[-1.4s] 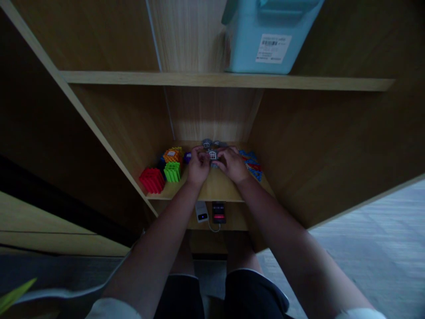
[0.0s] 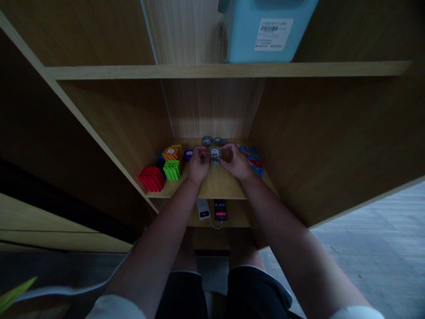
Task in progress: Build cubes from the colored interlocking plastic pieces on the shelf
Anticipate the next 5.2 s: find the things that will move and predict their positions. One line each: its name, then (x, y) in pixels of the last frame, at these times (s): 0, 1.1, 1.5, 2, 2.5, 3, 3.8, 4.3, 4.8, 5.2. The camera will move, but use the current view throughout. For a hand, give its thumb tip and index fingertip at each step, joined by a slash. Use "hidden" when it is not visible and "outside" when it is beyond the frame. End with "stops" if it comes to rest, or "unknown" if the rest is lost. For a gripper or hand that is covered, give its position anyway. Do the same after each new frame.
right hand: (217, 159)/(223, 150) (217, 159)/(223, 152) (217, 159)/(223, 153) (218, 160)/(223, 153) (219, 161)/(223, 154) (220, 159)/(223, 152) (225, 153)/(222, 147) (224, 152)/(221, 147) stops

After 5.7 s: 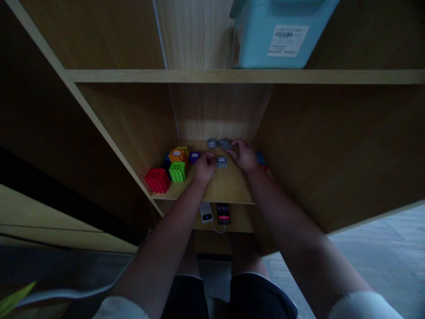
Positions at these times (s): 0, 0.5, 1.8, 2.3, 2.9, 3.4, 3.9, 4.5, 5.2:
plain gray plastic piece: (227, 145) (220, 156) (221, 159) stops
right hand: (227, 150)/(231, 145) (219, 160)/(226, 157) (222, 162)/(230, 156) (223, 163)/(230, 157) (223, 163)/(229, 157) (223, 163)/(229, 157) (224, 163)/(229, 156) (226, 159)/(230, 156) unknown

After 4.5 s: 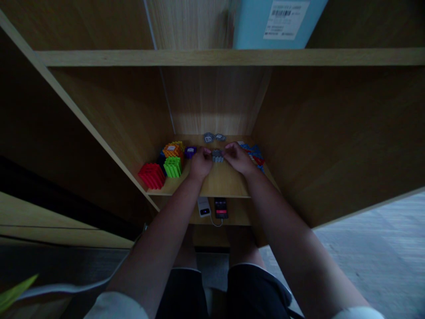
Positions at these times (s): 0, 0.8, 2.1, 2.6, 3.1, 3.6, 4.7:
gray plastic piece with white label: (220, 136) (220, 136) (224, 141) (225, 128) (207, 144) (213, 147) (212, 148)
left hand: (208, 156)/(211, 153) (207, 157)/(210, 154) (207, 155)/(210, 153) (206, 152)/(208, 150) (206, 146)/(207, 145) (210, 148)/(206, 147) (208, 146)/(202, 145)

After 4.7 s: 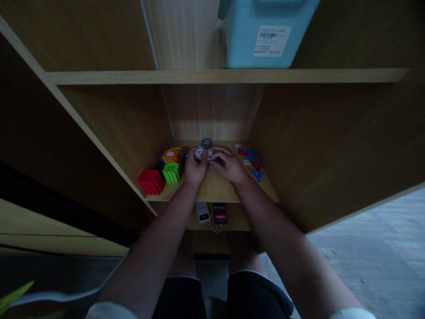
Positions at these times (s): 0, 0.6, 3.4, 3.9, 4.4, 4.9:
gray plastic piece with white label: (199, 153) (198, 154) hidden (212, 154) stops
right hand: (210, 162)/(211, 161) (211, 164)/(213, 157) (220, 157)/(221, 152) (216, 158)/(218, 155) (215, 160)/(214, 158) (214, 159)/(215, 153)

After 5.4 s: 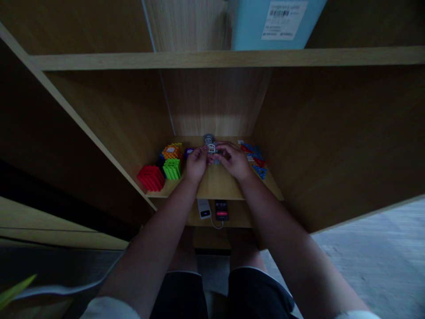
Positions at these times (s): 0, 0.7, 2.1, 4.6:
gray plastic piece with white label: (209, 138) (209, 138) (209, 138) (228, 147)
left hand: (208, 144)/(209, 154) (209, 146)/(209, 155) (206, 153)/(209, 154) (208, 154)/(211, 155)
right hand: (214, 155)/(215, 151) (214, 155)/(216, 151) (221, 156)/(221, 153) (226, 151)/(231, 148)

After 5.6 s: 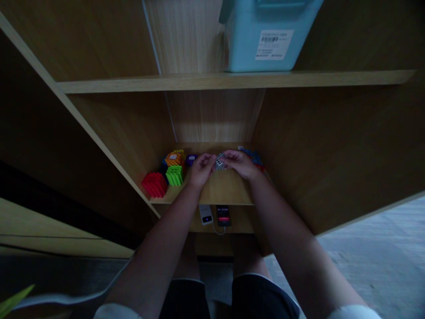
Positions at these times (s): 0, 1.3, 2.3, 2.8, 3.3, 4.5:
left hand: (216, 155)/(214, 162) (212, 154)/(212, 164) (212, 162)/(213, 164) (213, 164)/(212, 162) (214, 164)/(212, 163) (210, 160)/(210, 160)
right hand: (220, 161)/(221, 158) (219, 161)/(221, 157) (220, 163)/(223, 158) (221, 163)/(222, 158) (220, 164)/(221, 157) (236, 158)/(233, 157)

